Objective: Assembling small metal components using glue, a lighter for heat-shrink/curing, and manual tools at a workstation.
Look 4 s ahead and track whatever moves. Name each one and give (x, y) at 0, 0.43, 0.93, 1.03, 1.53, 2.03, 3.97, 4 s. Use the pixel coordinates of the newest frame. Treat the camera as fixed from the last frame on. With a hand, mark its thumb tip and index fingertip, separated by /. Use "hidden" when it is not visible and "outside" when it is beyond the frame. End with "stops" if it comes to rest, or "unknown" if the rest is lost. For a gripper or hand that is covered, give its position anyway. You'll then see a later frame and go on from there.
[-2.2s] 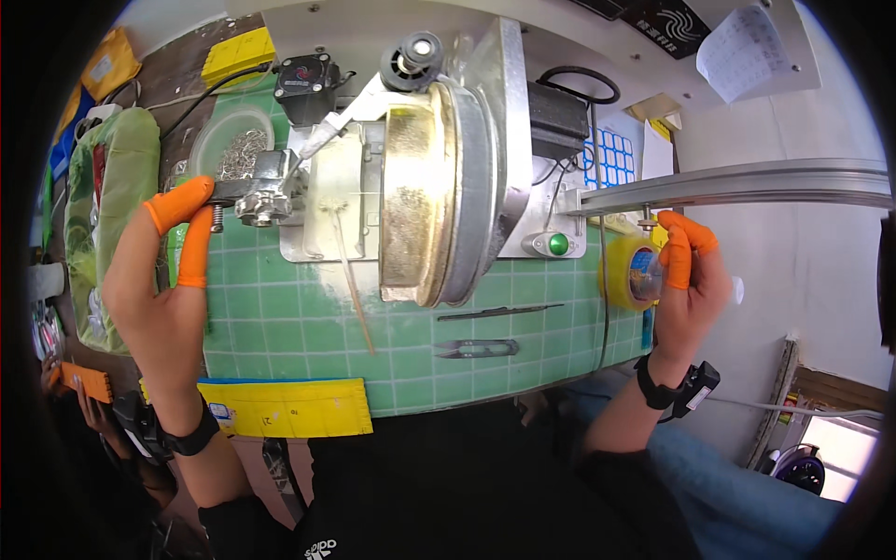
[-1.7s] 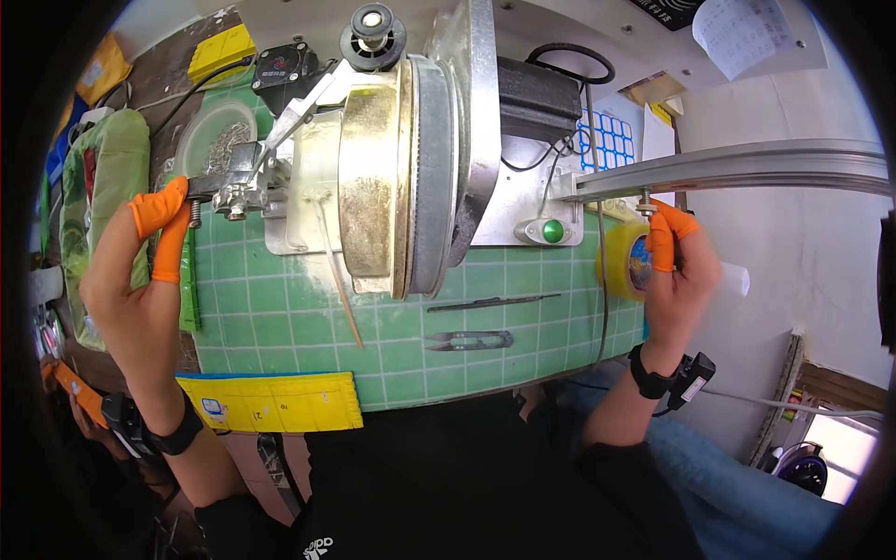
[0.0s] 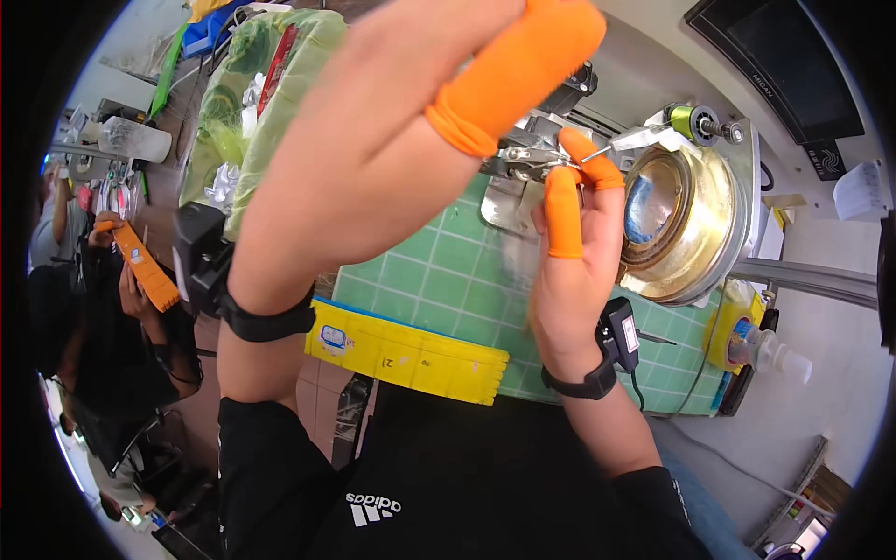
left hand: (544, 79)/(578, 45) (686, 101)/(707, 90) (566, 150)/(588, 140) (561, 137)/(570, 120) (467, 364)/(461, 339) (577, 126)/(600, 113) (501, 311)/(501, 305) (499, 312)/(499, 305)
right hand: (565, 181)/(573, 138) (582, 170)/(580, 151) (578, 145)/(581, 117) (577, 157)/(578, 125) (570, 205)/(563, 181) (580, 136)/(578, 123) (616, 374)/(630, 319) (614, 369)/(626, 316)

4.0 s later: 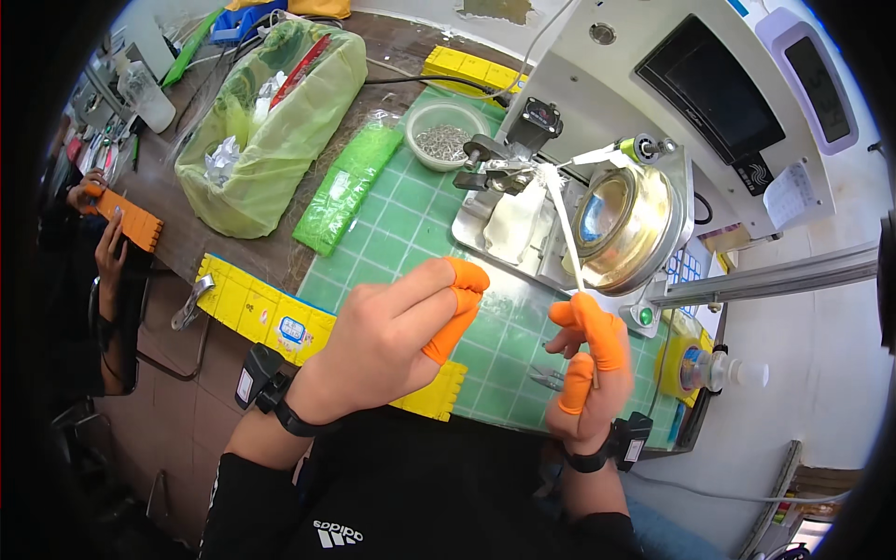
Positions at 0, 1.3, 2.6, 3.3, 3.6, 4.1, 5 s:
thin wooden stick: (573, 255) (492, 298) stops
metal clamp with black lever: (494, 168) (515, 182) (510, 166) (496, 167) (494, 165) (454, 145) hidden
left hand: (460, 314)/(462, 303) (505, 177)/(497, 159) (477, 142)/(475, 130) (469, 135)/(470, 127) (467, 136)/(469, 127) (419, 123)/(431, 108) (398, 108)/(413, 84)
right hand: (572, 363)/(580, 310) (697, 369)/(698, 339) (683, 363)/(668, 350) (682, 366)/(660, 355) (682, 372)/(657, 362) (685, 526)/(683, 491) outside

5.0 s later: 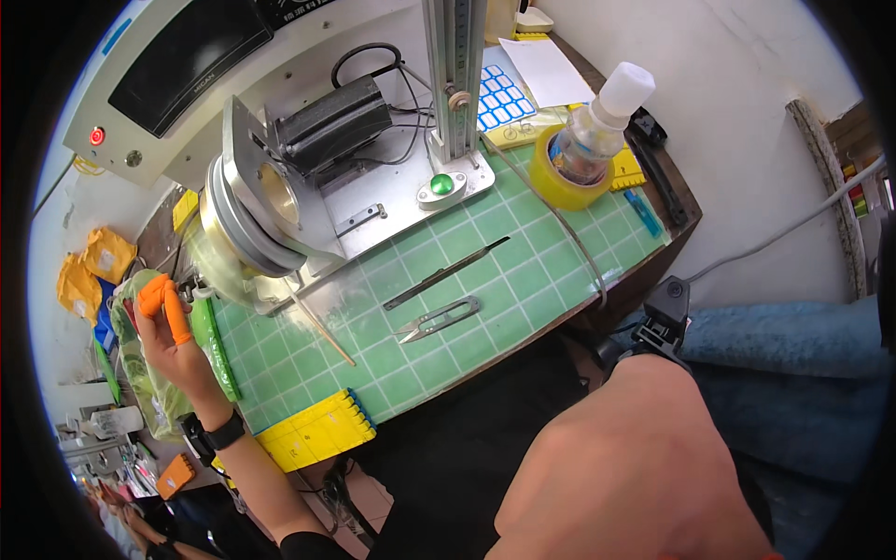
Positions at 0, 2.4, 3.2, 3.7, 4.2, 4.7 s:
metal thread snips: (438, 319) (438, 319) (438, 319) (438, 319) (448, 313) (314, 392)
left hand: (172, 299)/(163, 281) (191, 279)/(183, 279) (190, 282)/(182, 281) (199, 278)/(182, 269) (207, 266)/(200, 266) (203, 263)/(205, 263)

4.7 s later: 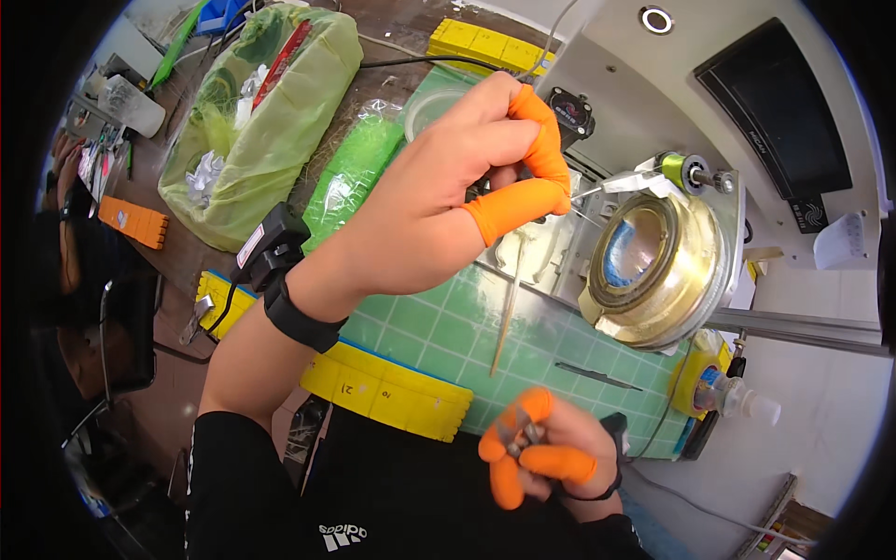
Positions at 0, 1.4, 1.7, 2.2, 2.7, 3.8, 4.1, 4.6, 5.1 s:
metal thread snips: (522, 438) (517, 455) (586, 379) (601, 372) stops
metal clamp with black lever: (516, 186) (516, 186) (516, 186) (516, 186) (516, 186) (494, 171) (544, 197) stops
small thread-wrapped metal component: hidden hidden (565, 200) hidden hidden hidden hidden (517, 187) (518, 199)
left hand: (555, 204)/(547, 198) (531, 188)/(539, 180) (339, 114)/(352, 101) (319, 160)/(344, 138) (281, 229)/(312, 195) (451, 179)/(523, 130) (470, 188)/(528, 158) (526, 199)/(535, 170) (513, 216)/(533, 193)
right hand: (535, 434)/(495, 420) (521, 470)/(487, 452) (584, 403)/(585, 384) (594, 388)/(604, 360) (533, 399)/(544, 364) (504, 206)/(518, 180) (522, 202)/(532, 186) (522, 209)/(535, 189) (515, 221)/(529, 200)

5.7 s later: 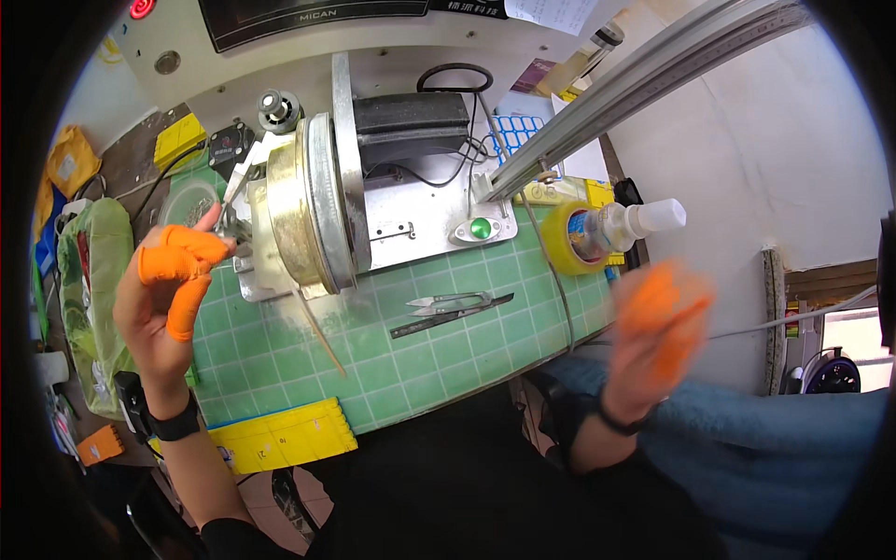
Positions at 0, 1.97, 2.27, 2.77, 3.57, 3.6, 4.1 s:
small white glue bottle: (658, 217) (234, 153) (233, 155) (251, 142) (181, 360) (148, 366) (681, 196)
left hand: (204, 284)/(196, 271) (245, 280)/(222, 265) (245, 279)/(222, 264) unknown
right hand: (656, 336)/(660, 301) (258, 84)/(337, 17) (252, 91)/(327, 26) (263, 90)/(345, 21) (524, 262)/(445, 195) (541, 307)/(480, 246) (686, 191)/(687, 173)

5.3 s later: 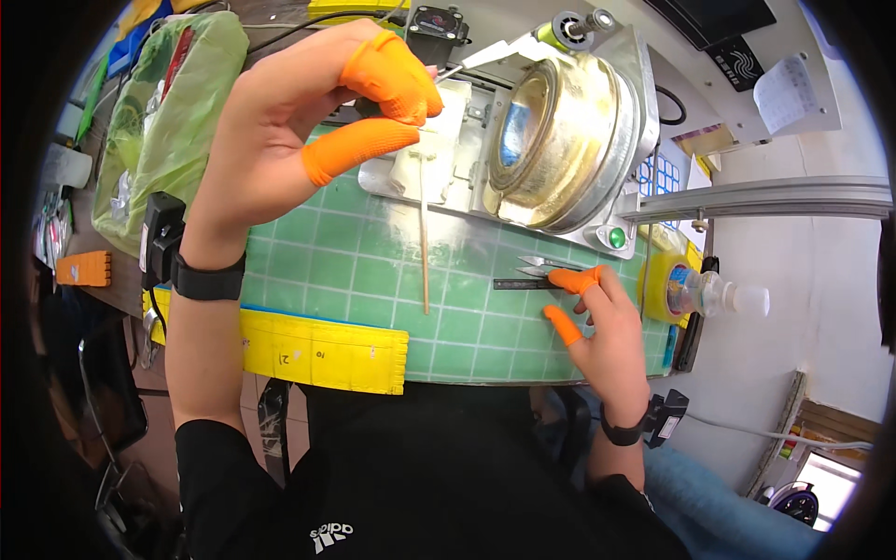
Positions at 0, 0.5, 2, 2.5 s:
black tweezers: (539, 284) (547, 337) (594, 114) (802, 327)
right hand: (551, 319)/(558, 288) (557, 350)/(557, 327) (552, 105)/(570, 70) (751, 370)/(760, 305)

